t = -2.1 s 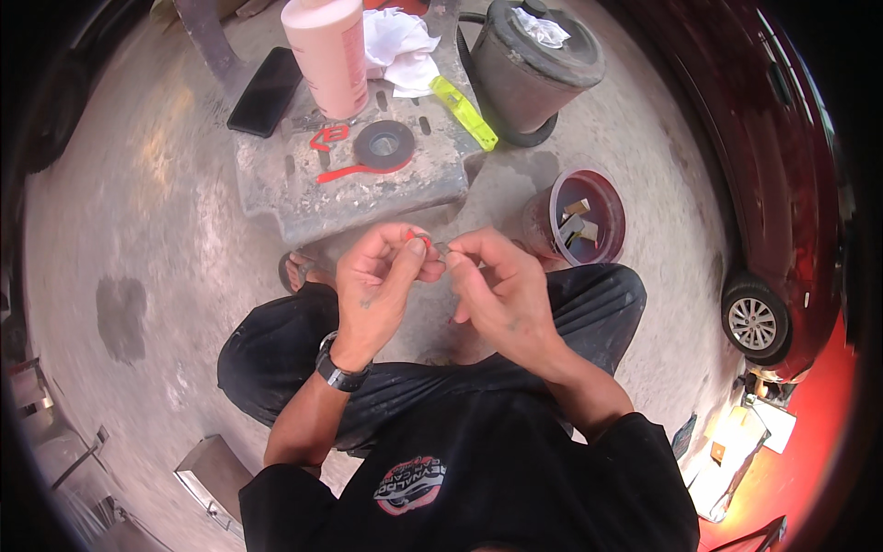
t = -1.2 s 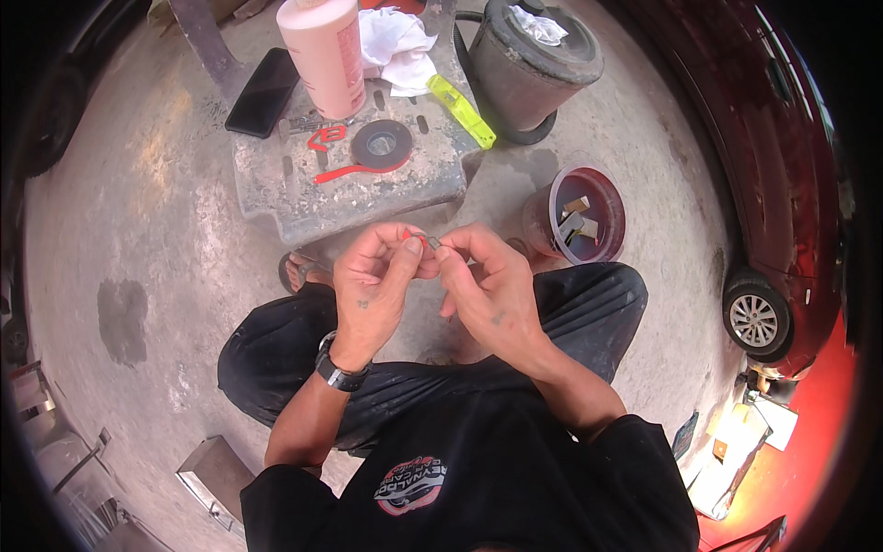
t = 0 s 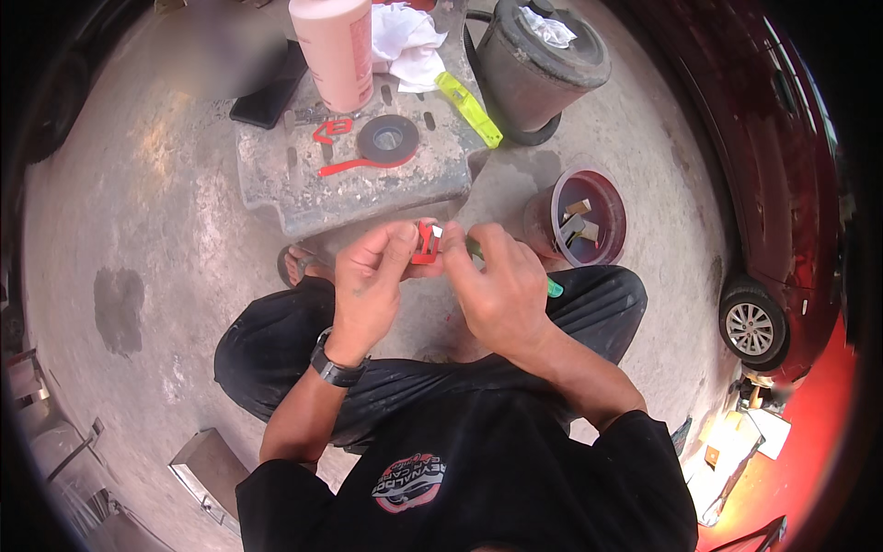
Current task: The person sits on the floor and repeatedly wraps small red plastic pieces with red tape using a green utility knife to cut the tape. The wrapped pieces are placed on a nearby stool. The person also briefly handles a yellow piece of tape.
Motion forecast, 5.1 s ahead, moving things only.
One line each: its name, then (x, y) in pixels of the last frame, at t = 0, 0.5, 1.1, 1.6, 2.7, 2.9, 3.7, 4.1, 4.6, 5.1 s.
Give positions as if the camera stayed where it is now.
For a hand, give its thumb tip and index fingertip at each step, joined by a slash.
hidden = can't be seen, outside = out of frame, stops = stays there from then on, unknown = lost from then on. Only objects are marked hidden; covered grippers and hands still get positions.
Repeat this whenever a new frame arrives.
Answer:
green utility knife: (510, 266) (502, 254) (482, 298) (478, 299) (497, 342) (493, 339) (518, 338) (583, 220) (486, 107) (516, 123)
yellow tape strip: (469, 109) (469, 109) (469, 109) (469, 109) (469, 109) (469, 109) (469, 109) (469, 109) (467, 112) (481, 124)
small chrome emblem piece: (429, 240) (415, 242) (420, 234) (428, 246) hidden hidden hidden hidden (422, 120) (434, 128)
red tape piece: (425, 244) (411, 243) hidden hidden hidden (286, 165) (317, 145) stops
left hand: (411, 233)/(430, 221) (390, 227)/(410, 211) (413, 247)/(412, 211) (421, 259)/(423, 227) (306, 196)/(318, 190) (276, 162)/(291, 157) (291, 126)/(282, 129) (297, 103)/(295, 110) (441, 112)/(438, 109) (470, 126)/(459, 96)
right hand: (454, 262)/(453, 231) (449, 266)/(446, 222) (439, 227)/(436, 240) (438, 235)/(441, 242) (472, 313)/(481, 328) (468, 313)/(476, 328) (498, 312)/(506, 332) (550, 216)/(559, 231) (466, 116)/(479, 111) (478, 126)/(478, 131)

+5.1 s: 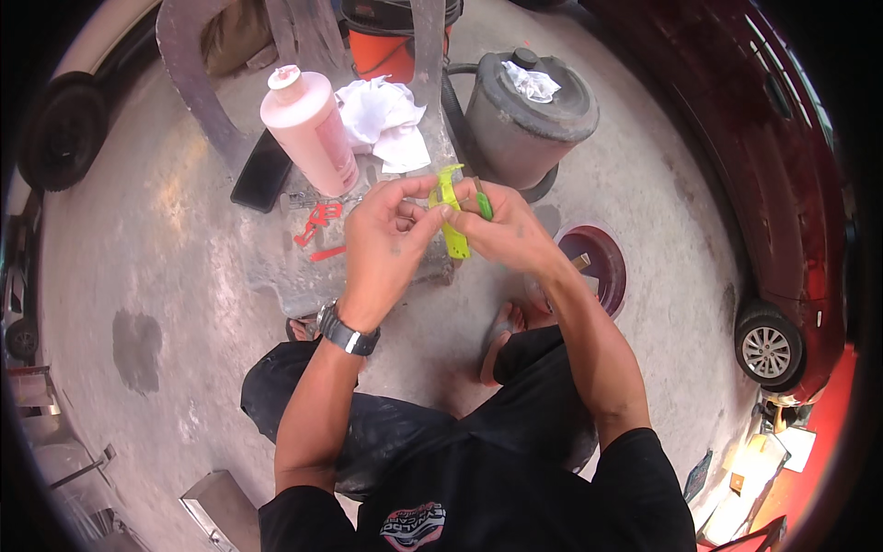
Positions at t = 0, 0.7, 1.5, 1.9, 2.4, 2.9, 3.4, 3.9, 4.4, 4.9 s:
green utility knife: (486, 207) (468, 237) (494, 242) (484, 229) (488, 232) (485, 242) (471, 173) (433, 180) (423, 193) (433, 196)
yellow tape strip: (451, 213) (429, 242) (416, 252) (420, 232) (429, 231) (434, 250) (447, 174) (421, 175) (403, 190) (415, 185)
small chrome emblem piece: (408, 218) (422, 237) (399, 229) (421, 230) (424, 240) (409, 239) (379, 229) (274, 224) (267, 225) (284, 234)
left hand: (441, 214)/(431, 183) (421, 259)/(410, 219) (385, 231)/(379, 205) (385, 230)/(368, 196) (422, 260)/(412, 229) (392, 241)/(407, 232) (356, 234)/(367, 224) (264, 235)/(264, 220) (253, 236)/(256, 219) (229, 231)/(235, 218)
right hand: (447, 215)/(449, 218) (431, 255)/(443, 259) (457, 259)/(443, 258) (437, 239)/(433, 247) (441, 246)/(439, 251) (446, 258)/(443, 260) (455, 180)/(460, 179) (430, 190)/(434, 184) (421, 199)/(425, 181) (430, 185)/(429, 171)

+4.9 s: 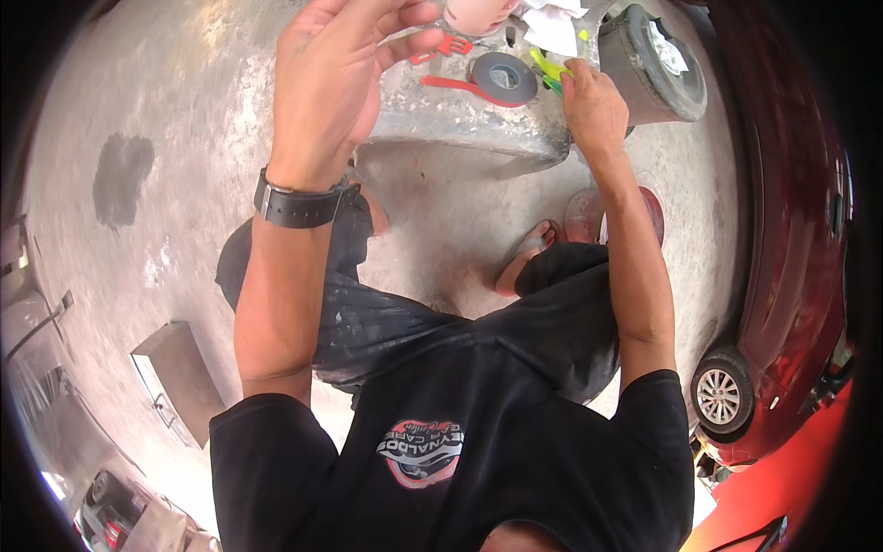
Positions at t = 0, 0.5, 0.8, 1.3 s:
green utility knife: (555, 86) (589, 104) (625, 126) (625, 126)
yellow tape strip: (548, 66) (570, 49) stops
small chrome emblem piece: (452, 23) (475, 44) (502, 76) (482, 71)
left hand: outside (463, 40)/(456, 20) (489, 73)/(487, 45) (463, 54)/(468, 57)
right hand: (563, 74)/(567, 62) (512, 73)/(502, 66) (514, 78)/(506, 79) (498, 74)/(488, 84)

